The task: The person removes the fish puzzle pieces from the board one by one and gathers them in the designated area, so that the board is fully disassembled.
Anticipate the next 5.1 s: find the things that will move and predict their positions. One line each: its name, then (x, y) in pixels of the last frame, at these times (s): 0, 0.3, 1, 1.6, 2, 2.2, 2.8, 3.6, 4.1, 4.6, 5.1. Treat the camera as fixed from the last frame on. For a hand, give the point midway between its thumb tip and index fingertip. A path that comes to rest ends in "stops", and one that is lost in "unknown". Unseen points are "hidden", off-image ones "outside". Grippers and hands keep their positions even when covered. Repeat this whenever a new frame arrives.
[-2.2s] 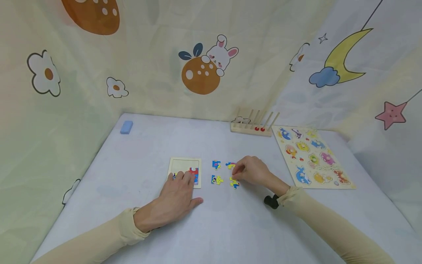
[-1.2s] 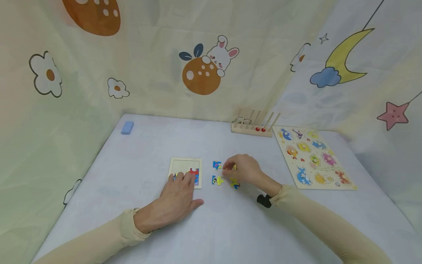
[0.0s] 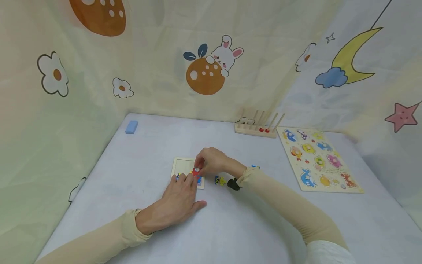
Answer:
red jigsaw piece: (196, 172) (196, 172) (196, 172) (196, 171) (196, 172) (198, 169) (252, 175) (257, 183) stops
right hand: (198, 174) (198, 174) (198, 173) (199, 172) (200, 171) (203, 167) (256, 174) (261, 184) (260, 184) (259, 184) (251, 178)

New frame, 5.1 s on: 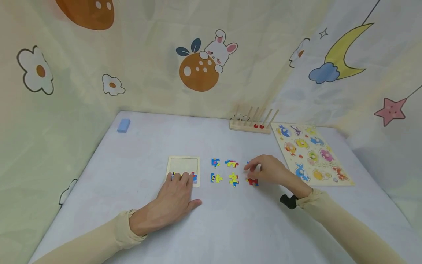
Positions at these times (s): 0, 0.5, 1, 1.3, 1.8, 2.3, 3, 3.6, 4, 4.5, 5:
light blue corner jigsaw piece: (173, 177) (173, 177) (173, 177) (173, 177) (172, 178) (171, 178) (185, 170) (225, 180) (217, 194) (215, 196) (215, 197)
left hand: (196, 191) (193, 197) (193, 196) (192, 198) (192, 200) stops
right hand: (247, 175) (203, 168) (186, 166) (177, 172) (173, 177) (173, 177) (187, 168) (228, 178) (220, 192) (216, 195) (217, 197)

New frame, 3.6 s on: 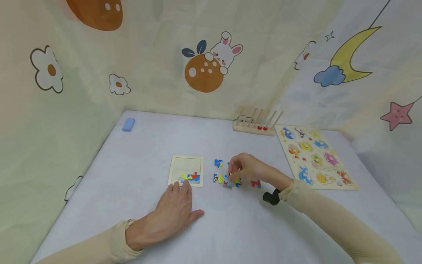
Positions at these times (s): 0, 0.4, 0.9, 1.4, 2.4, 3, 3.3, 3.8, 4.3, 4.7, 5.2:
light blue corner jigsaw piece: (228, 180) (220, 194) (217, 197) stops
right hand: (231, 179) (223, 192) (219, 195) (220, 197) (213, 183) (188, 174) (188, 178) (186, 178) (186, 179) (186, 178) (193, 172)

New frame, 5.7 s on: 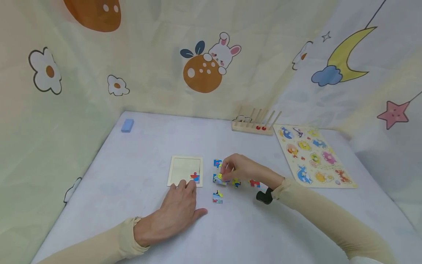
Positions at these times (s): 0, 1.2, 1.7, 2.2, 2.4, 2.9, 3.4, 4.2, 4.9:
yellow and blue edge jigsaw piece: (222, 180) (238, 198) stops
right hand: (223, 179) (240, 198) (240, 200) (233, 192) (216, 183) (194, 174) (195, 178) (195, 178) (201, 170)

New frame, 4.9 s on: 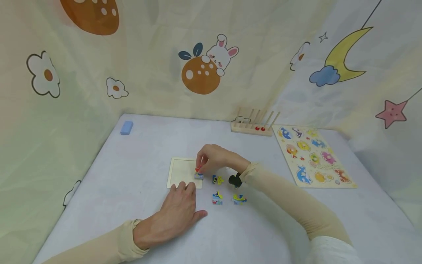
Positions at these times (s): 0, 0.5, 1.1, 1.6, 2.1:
red and blue corner jigsaw piece: (199, 173) (236, 179) (258, 199) stops
right hand: (200, 172) (237, 178) (259, 198) stops

